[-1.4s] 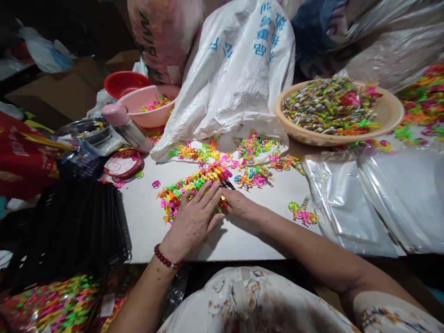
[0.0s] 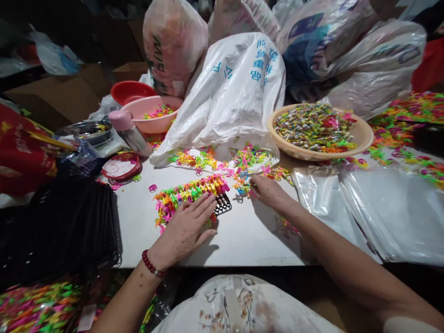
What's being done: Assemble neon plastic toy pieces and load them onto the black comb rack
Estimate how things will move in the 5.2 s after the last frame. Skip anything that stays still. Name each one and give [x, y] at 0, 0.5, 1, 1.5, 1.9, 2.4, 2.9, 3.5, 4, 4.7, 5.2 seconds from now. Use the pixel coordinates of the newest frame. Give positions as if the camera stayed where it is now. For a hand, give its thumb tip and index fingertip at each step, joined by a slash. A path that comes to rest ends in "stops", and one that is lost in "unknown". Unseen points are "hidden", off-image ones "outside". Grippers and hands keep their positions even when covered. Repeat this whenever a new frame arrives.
blue and orange plastic toy: [243, 183] [267, 174] [221, 208] [219, 210] [217, 210] [217, 217] [217, 217] hidden hidden hidden hidden
green and pink plastic toy: hidden hidden [267, 187] [267, 187] [267, 187] [267, 187] [267, 187] [267, 187] [274, 190] [223, 209] hidden
left hand: [214, 229]/[220, 205] [214, 228]/[219, 201] [209, 222]/[214, 196] [209, 222]/[215, 196] [210, 221]/[216, 196] [215, 220]/[221, 199] [210, 219]/[222, 203] [214, 222]/[220, 202] [216, 221]/[225, 203] [213, 218]/[223, 195] [222, 225]/[228, 201]
right hand: [253, 188]/[250, 186] [261, 179]/[263, 179] [214, 212]/[215, 215] [217, 214]/[216, 216] [219, 212]/[216, 215] [212, 217]/[207, 212] [216, 217]/[212, 218] [219, 217]/[214, 215] [276, 194]/[272, 194] [221, 212]/[219, 215] [222, 213]/[214, 211]

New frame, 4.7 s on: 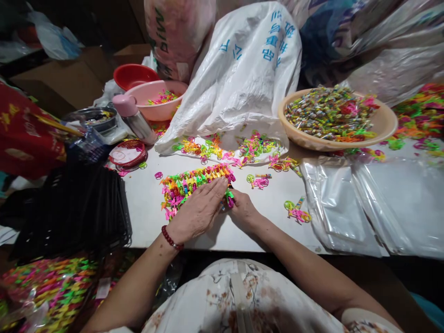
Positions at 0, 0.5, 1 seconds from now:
left hand: [219, 206]/[229, 183] [227, 213]/[234, 190] [227, 214]/[236, 195]
right hand: [227, 200]/[225, 203] [227, 201]/[220, 199] [320, 210]/[306, 202]

